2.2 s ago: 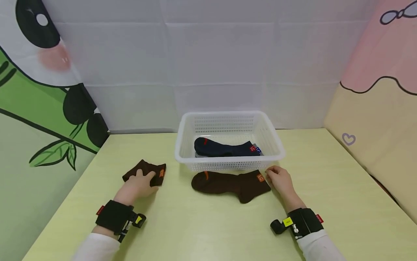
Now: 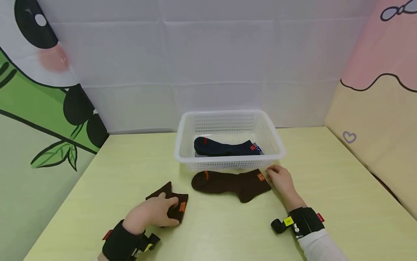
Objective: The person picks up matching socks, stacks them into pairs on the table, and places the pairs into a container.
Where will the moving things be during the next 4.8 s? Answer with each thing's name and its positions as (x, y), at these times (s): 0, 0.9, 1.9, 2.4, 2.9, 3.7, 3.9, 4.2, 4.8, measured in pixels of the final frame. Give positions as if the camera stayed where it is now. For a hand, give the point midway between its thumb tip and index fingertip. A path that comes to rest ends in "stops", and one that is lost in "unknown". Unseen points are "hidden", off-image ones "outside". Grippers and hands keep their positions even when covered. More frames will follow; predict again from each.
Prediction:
brown sock with orange marks: (170, 197) (191, 206) (210, 214) (214, 218) (216, 218) (220, 226) (220, 228) (220, 231) (224, 222)
left hand: (173, 213) (192, 224) (211, 233) (206, 223) (200, 213) (198, 219) (200, 220) (204, 223) (200, 216)
right hand: (260, 170) (255, 165) (216, 225) (219, 224) (231, 220) (233, 219) (229, 218) (226, 222) (237, 210)

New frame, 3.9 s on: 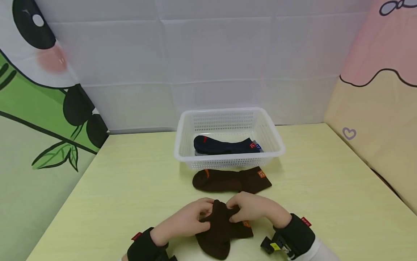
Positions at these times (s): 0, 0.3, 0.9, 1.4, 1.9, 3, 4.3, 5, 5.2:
brown sock with orange marks: (220, 225) (220, 228) (224, 220) (224, 221) (223, 222) (234, 220) (238, 213) stops
left hand: (200, 218) (205, 222) (200, 215) (204, 216) (210, 210) (207, 214) (194, 195) (191, 199) (192, 200)
right hand: (229, 215) (226, 220) (237, 208) (238, 207) (238, 209) (251, 204) (261, 199) (263, 200) (264, 197)

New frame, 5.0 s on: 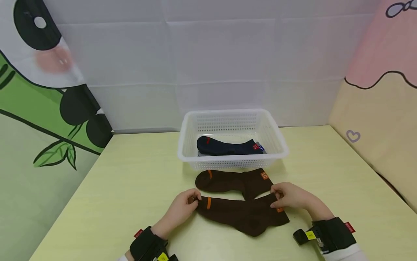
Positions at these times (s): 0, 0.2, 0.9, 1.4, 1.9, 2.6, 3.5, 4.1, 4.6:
brown sock with orange marks: (242, 214) (243, 213) (243, 212) (243, 212) (244, 207) (239, 189) (236, 182) stops
left hand: (194, 200) (194, 200) (200, 207) (197, 207) (197, 203) (190, 186) (190, 174) (193, 178) (191, 181)
right hand: (266, 202) (267, 199) (267, 196) (269, 202) (269, 198) (265, 179) (261, 175) (259, 179) (259, 181)

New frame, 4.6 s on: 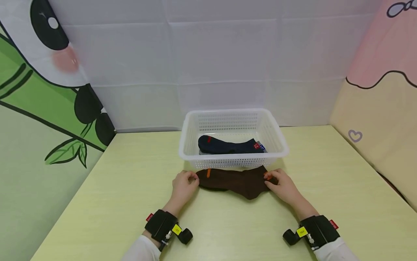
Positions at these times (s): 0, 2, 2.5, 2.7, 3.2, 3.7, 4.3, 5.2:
brown sock with orange marks: (236, 181) (236, 180) (236, 179) (237, 179) (239, 182) (234, 171) (229, 143) (228, 151)
brown sock with orange marks: hidden (236, 182) (235, 180) (237, 181) (239, 182) (233, 173) (225, 147) (224, 155)
left hand: (192, 179) (197, 167) (192, 162) (190, 168) (192, 175) (180, 156) (185, 134) (194, 142)
right hand: (259, 179) (256, 170) (258, 169) (260, 172) (262, 171) (261, 158) (257, 134) (246, 147)

